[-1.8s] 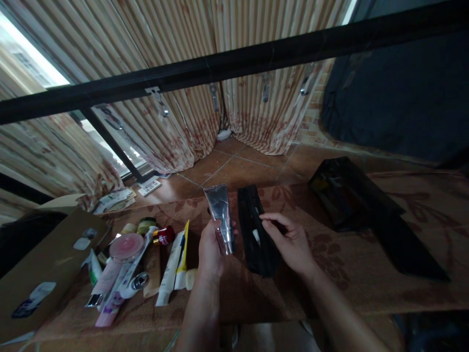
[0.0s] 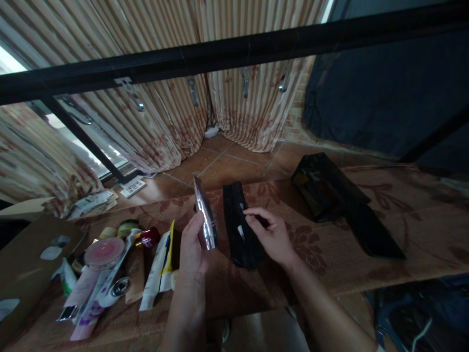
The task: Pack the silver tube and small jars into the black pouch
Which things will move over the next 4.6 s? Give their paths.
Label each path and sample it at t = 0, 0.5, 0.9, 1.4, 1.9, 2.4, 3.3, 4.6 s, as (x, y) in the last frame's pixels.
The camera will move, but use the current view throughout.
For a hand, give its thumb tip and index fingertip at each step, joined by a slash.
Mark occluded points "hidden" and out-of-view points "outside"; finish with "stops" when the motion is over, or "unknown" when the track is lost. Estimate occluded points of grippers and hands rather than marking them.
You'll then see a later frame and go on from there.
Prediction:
left hand: (203, 211)/(207, 213) (221, 216)/(213, 219) (217, 217)/(212, 222) (210, 212)/(211, 219) (213, 214)/(211, 220) (209, 213)/(208, 219) (211, 215)/(207, 215) (214, 211)/(213, 216)

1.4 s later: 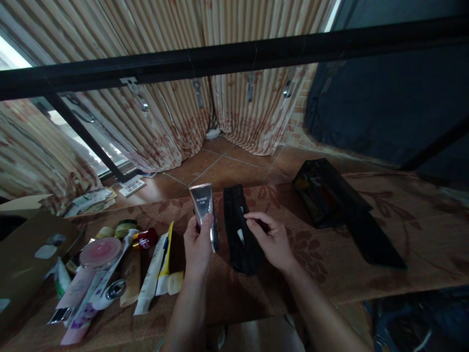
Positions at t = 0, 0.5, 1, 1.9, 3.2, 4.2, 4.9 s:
silver tube: (204, 212) (206, 213) (202, 215) (201, 213) (208, 221) stops

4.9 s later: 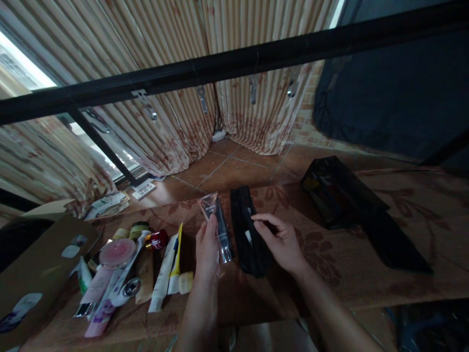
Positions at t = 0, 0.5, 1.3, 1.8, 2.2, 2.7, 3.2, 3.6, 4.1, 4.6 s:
silver tube: (216, 225) (217, 225) (215, 222) (211, 219) (215, 221) (218, 223) (218, 223) (217, 222) (225, 214) (235, 205)
left hand: (217, 215)/(220, 223) (217, 215)/(220, 222) (217, 220)/(217, 219) (223, 231)/(217, 225) (224, 227)/(219, 222) (220, 215)/(223, 219) (226, 220)/(224, 223) (223, 219)/(222, 221) unknown

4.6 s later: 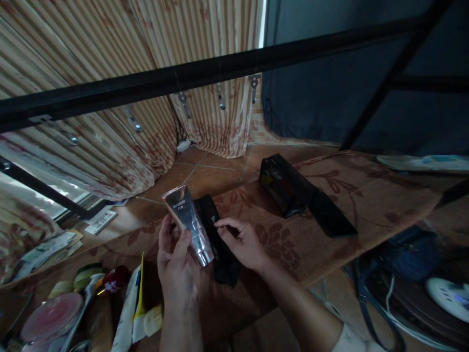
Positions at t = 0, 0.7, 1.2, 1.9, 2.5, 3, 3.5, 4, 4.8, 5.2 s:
silver tube: (188, 222) (205, 235) (209, 237) (211, 243) (214, 243) (216, 246) (208, 228) (209, 227) (216, 229) (219, 236)
left hand: (187, 230)/(171, 216) (210, 230)/(188, 219) (211, 231)/(202, 224) (207, 232)/(196, 224) (222, 247)/(206, 221) (224, 278)/(211, 223) (225, 252)/(202, 218) (226, 249)/(209, 218) (227, 246)/(225, 239) (203, 238)/(203, 229)
right hand: (220, 231)/(213, 230) (237, 227)/(227, 225) (235, 227)/(226, 225) (233, 227)/(223, 226) stops

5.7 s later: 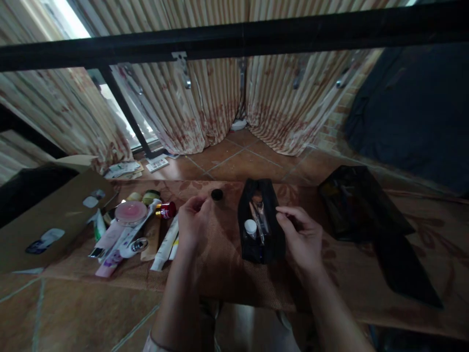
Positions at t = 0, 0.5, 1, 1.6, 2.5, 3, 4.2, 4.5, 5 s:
flat yellow packet: (176, 242) (182, 225) (190, 227) (194, 217) (188, 231) stops
left hand: (211, 200)/(210, 198) (185, 219)/(188, 215) (193, 230)/(191, 224) (205, 220)/(203, 215) (245, 221)/(246, 199) (250, 214)/(247, 201) (216, 209)/(215, 204) (224, 216)/(221, 211) (233, 223)/(228, 217)

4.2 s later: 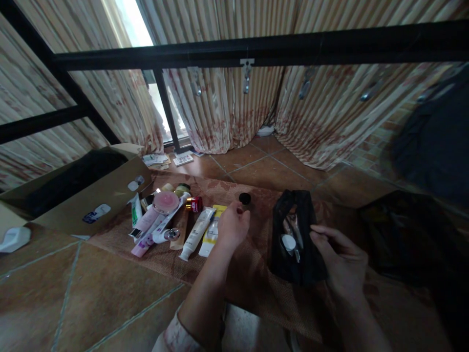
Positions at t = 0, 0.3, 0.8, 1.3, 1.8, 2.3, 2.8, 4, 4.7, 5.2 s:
small jar with black lid: (245, 199) (245, 199) (245, 199) (245, 199) (248, 204) (255, 208) (260, 213) (267, 216) (269, 216) (266, 213)
left hand: (247, 212)/(244, 206) (253, 220)/(249, 214) (261, 229)/(255, 222) (250, 210)/(244, 193) (248, 212)/(251, 197) (263, 215)/(260, 200) (260, 196)/(270, 209) (272, 210)/(277, 207) (272, 231)/(279, 204) (277, 228)/(276, 201)

